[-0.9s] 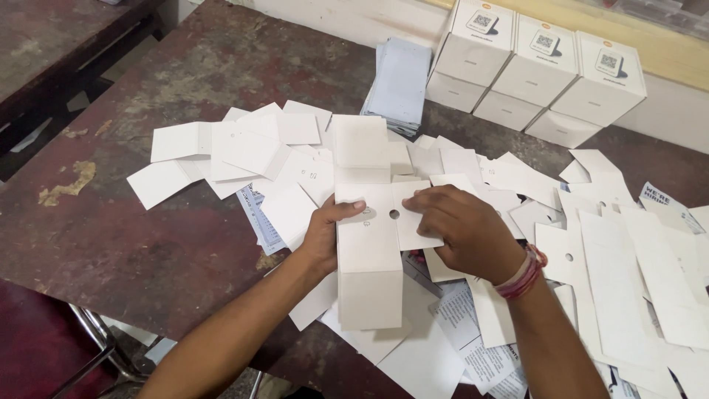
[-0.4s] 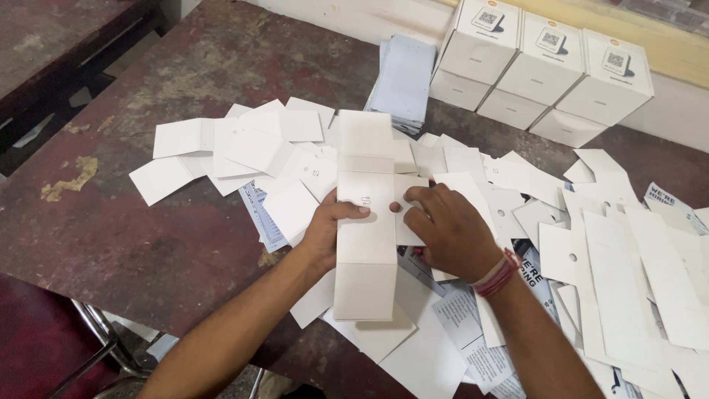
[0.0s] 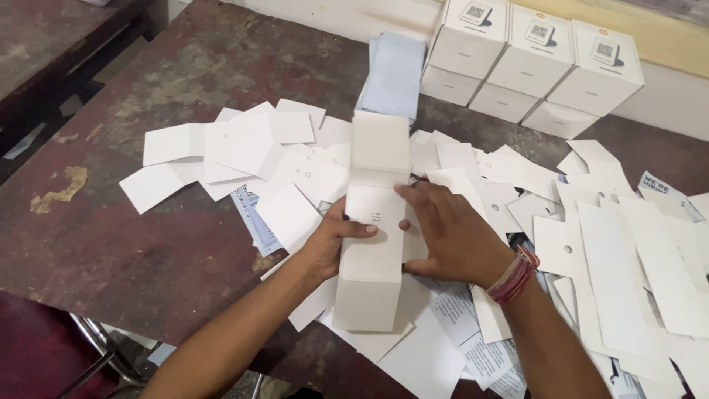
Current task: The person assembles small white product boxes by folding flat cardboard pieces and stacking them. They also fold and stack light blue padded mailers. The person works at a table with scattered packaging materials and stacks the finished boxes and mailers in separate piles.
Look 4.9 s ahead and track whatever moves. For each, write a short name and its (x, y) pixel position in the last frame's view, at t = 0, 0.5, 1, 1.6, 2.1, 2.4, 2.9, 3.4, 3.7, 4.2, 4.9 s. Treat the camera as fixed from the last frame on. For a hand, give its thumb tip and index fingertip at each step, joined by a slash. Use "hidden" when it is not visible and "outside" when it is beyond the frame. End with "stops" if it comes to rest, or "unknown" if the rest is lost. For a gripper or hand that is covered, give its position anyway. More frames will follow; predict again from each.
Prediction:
stack of white cardboard inserts: (374, 222) (378, 231) (370, 222) (376, 230) (373, 225) (372, 227) (368, 222) (362, 190) (354, 191) (331, 181) (369, 225)
white cardboard insert with hole: (462, 194) (462, 194) (477, 239) (460, 241) (463, 239) (461, 242) (515, 178) (422, 202) (394, 224) (373, 210) (377, 218)
left hand: (373, 230)/(386, 192) (378, 236)/(389, 204) (377, 218)/(384, 198) (379, 209)/(389, 204) (376, 202)/(387, 199) (376, 205)/(386, 204) (362, 189)/(388, 196) (350, 185)/(379, 198) (364, 205)/(376, 204) (355, 206)/(370, 189) (364, 225)/(384, 195)
right hand: (408, 263)/(401, 193) (410, 274)/(399, 188) (428, 226)/(464, 184) (426, 203)/(457, 194) (422, 205)/(450, 191) (422, 201)/(461, 186) (491, 174)/(527, 124) (398, 270)/(360, 250) (390, 277)/(383, 287) (410, 248)/(397, 236) (408, 263)/(395, 202)

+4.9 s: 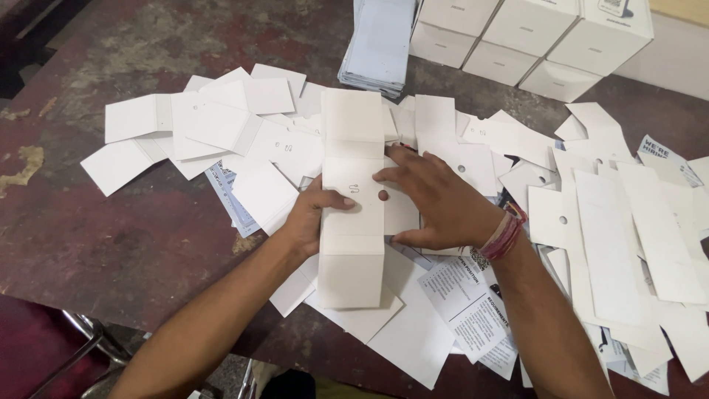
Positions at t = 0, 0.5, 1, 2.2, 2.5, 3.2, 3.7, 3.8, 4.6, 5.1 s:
white cardboard insert with hole: (444, 160) (444, 160) (444, 160) (464, 155) (493, 113) (346, 202) (348, 204) (348, 208) (355, 209) (348, 207)
left hand: (347, 204)/(369, 170) (355, 208)/(366, 172) (359, 204)/(364, 168) (359, 204)/(370, 176) (357, 188)/(371, 175) (305, 150)/(360, 151) (344, 183)/(362, 169) (349, 193)/(362, 169) (356, 198)/(366, 171) (355, 191)/(363, 166)
right hand: (397, 243)/(381, 179) (396, 239)/(375, 179) (392, 238)/(375, 179) (479, 169)/(504, 126) (498, 141)/(517, 126) (377, 241)/(370, 185) (386, 241)/(375, 186) (387, 243)/(376, 190) (394, 235)/(382, 189) (387, 234)/(376, 188)

